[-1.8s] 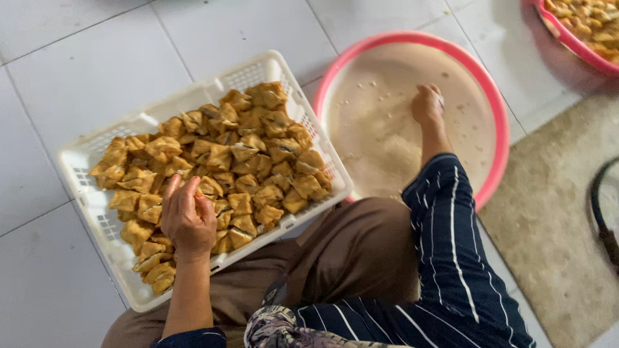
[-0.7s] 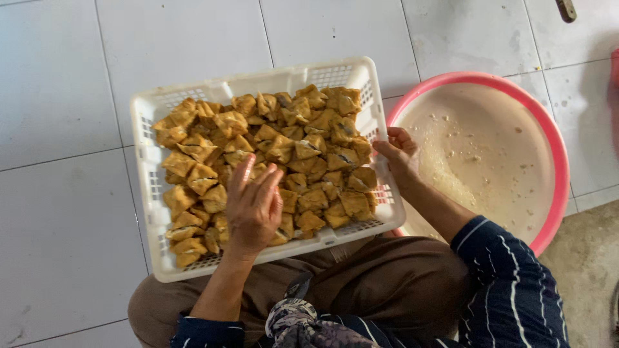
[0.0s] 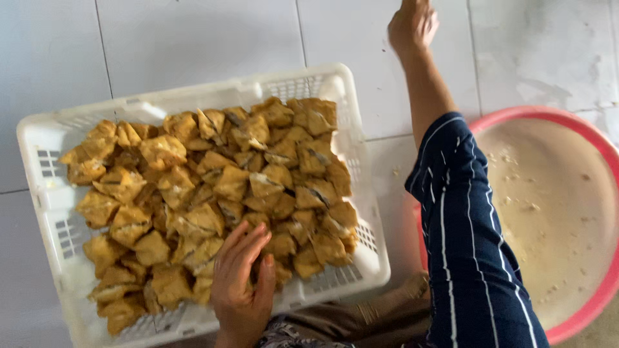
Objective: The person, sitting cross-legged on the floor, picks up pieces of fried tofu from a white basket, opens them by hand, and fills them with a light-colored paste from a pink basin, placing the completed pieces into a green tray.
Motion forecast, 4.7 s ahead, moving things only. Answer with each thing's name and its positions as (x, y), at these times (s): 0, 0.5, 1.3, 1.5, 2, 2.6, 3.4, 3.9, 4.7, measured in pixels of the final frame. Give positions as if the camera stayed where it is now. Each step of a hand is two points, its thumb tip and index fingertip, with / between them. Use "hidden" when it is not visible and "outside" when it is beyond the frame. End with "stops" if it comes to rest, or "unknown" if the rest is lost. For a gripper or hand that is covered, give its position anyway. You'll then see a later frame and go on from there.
white plastic basket of fried tofu: (205, 211) (205, 211) (205, 211) (205, 211) (205, 211) (195, 223) (163, 225) (170, 227) (176, 231)
pink-rimmed basin with paste residue: (527, 224) (527, 224) (527, 224) (527, 224) outside outside outside outside outside
green round tray of tofu pieces: hidden hidden (423, 97) (429, 115) (423, 122) stops
left hand: (265, 256)/(267, 236) (253, 238)/(252, 219) (245, 262)/(256, 255) (247, 275)/(252, 267) (297, 271)/(298, 271) (288, 277)/(291, 277) (284, 268)/(282, 275) (307, 274)/(311, 277) (351, 289)/(335, 277)

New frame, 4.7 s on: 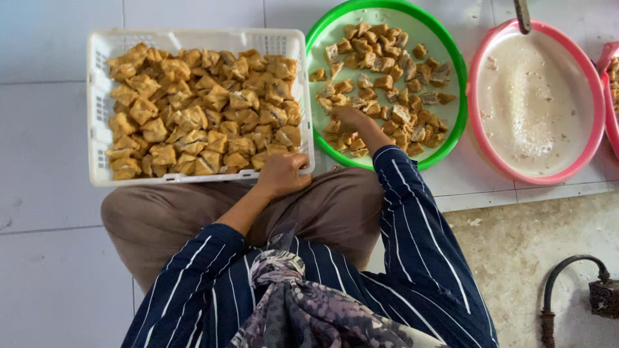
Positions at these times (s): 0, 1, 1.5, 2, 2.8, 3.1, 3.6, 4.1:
fried tofu piece: hidden (250, 139) (252, 141) (254, 141) (251, 146) (230, 141) (235, 143) (238, 147)
left hand: (312, 177)/(302, 169) (239, 136)/(250, 123) (259, 148)/(252, 123) (258, 150)/(245, 125) (252, 149)/(248, 129) (226, 143)/(225, 125) (235, 150)/(232, 134) (235, 147)/(240, 132)
right hand: (336, 133)/(331, 122) (278, 126)/(276, 115) (262, 141)/(264, 123) (257, 147)/(258, 121) (265, 149)/(260, 136) (302, 154)/(295, 151) (323, 127)/(325, 114) (310, 107)/(313, 92)

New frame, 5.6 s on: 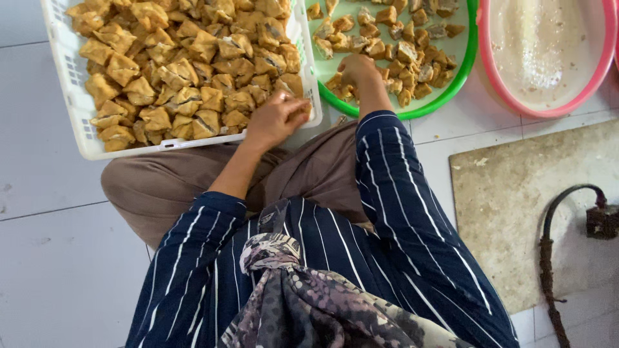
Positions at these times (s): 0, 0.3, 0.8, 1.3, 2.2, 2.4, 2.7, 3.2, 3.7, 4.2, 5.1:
fried tofu piece: hidden (341, 90) (323, 37) (278, 89) (264, 110) (263, 110) (269, 109) (268, 116) (268, 116) hidden hidden
fried tofu piece: hidden hidden hidden hidden hidden hidden hidden hidden (336, 88) (281, 71) (264, 82)
left hand: (308, 115)/(308, 105) (308, 115)/(305, 108) (274, 89)/(272, 72) (259, 88)/(263, 74) (258, 113)/(256, 102) (257, 113)/(255, 103) (269, 120)/(268, 111) (256, 104)/(258, 98) (243, 101)/(245, 94) (267, 86)/(259, 63) (274, 95)/(259, 70)
right hand: (348, 83)/(338, 76) (337, 94)/(335, 93) (324, 48)/(323, 31) (281, 97)/(271, 75) (267, 113)/(272, 106) (271, 110)/(278, 106) (269, 110)/(273, 104) (361, 76)/(365, 66) (331, 99)/(330, 83) (290, 80)/(281, 54) (273, 75)/(272, 73)

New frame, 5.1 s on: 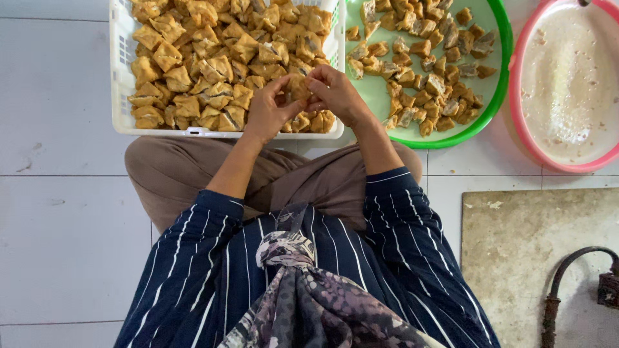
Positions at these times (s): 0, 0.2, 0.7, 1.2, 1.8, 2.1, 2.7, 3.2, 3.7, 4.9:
fried tofu piece: (298, 88) (285, 84) (278, 77) hidden hidden hidden hidden hidden hidden hidden
fried tofu piece: hidden hidden hidden (395, 116) (371, 78) (326, 97) (311, 92) (316, 91) (317, 93) (264, 73)
left hand: (305, 101)/(296, 76) (304, 91)/(291, 78) (297, 105)/(293, 87) (287, 108)/(287, 87) (291, 97)/(293, 83) (322, 93)/(321, 71) (303, 86)/(306, 75) (307, 99)/(308, 74) (309, 93)/(309, 70) (272, 88)/(275, 65)
right hand: (307, 83)/(307, 81) (301, 86)/(296, 81) (421, 66)/(418, 54) (389, 115)/(389, 102) (361, 86)/(366, 79) (326, 96)/(325, 82) (328, 99)/(323, 83) (330, 89)/(326, 80) (321, 86)/(320, 82) (401, 47)/(398, 42)

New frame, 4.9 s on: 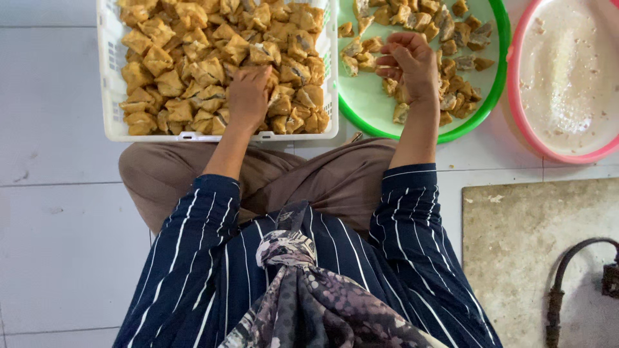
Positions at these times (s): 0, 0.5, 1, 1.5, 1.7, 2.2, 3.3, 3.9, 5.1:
fried tofu piece: hidden hidden (354, 64) (345, 85) (353, 51) (304, 75) (292, 47) outside hidden
fried tofu piece: hidden hidden hidden hidden hidden hidden hidden (402, 51) (346, 47)
left hand: (265, 88)/(268, 65) (267, 85)/(266, 70) (262, 75)/(262, 67) (261, 78)/(264, 70) (265, 75)/(268, 65) (292, 73)/(298, 59) (307, 50)/(290, 43) (299, 17)/outside (336, 66)/(331, 48)
right hand: (394, 43)/(391, 38) (409, 67)/(406, 66) (349, 67)/(350, 58) (340, 87)/(338, 83) (350, 52)/(347, 49) (314, 96)/(307, 67) (350, 52)/(347, 34) (393, 62)/(396, 50) (345, 48)/(359, 25)

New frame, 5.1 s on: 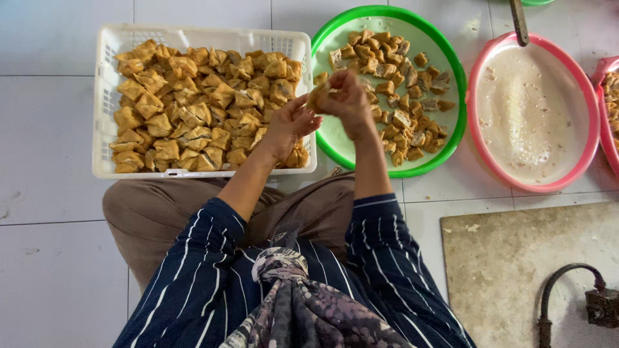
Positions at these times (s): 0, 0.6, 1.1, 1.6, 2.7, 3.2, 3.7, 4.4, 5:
fried tofu piece: (319, 97) (305, 113) (300, 121) (299, 116) (297, 104) (297, 105) (295, 109) (295, 109) hidden
fried tofu piece: hidden hidden hidden hidden (378, 147) (375, 141) (366, 156) (322, 112) (308, 118)
left hand: (312, 112)/(308, 97) (305, 131)/(294, 99) (308, 133)/(298, 102) (302, 130)/(292, 93) (296, 120)/(303, 97) (294, 119)/(298, 100) (286, 120)/(289, 104) (313, 125)/(313, 109) (299, 119)/(298, 104)
right hand: (318, 97)/(329, 79) (325, 110)/(319, 94) (315, 125)/(302, 103) (304, 112)/(302, 106) (410, 108)/(409, 105) (369, 146)/(366, 134) (351, 158)/(350, 152) (324, 112)/(328, 96) (307, 125)/(316, 110)

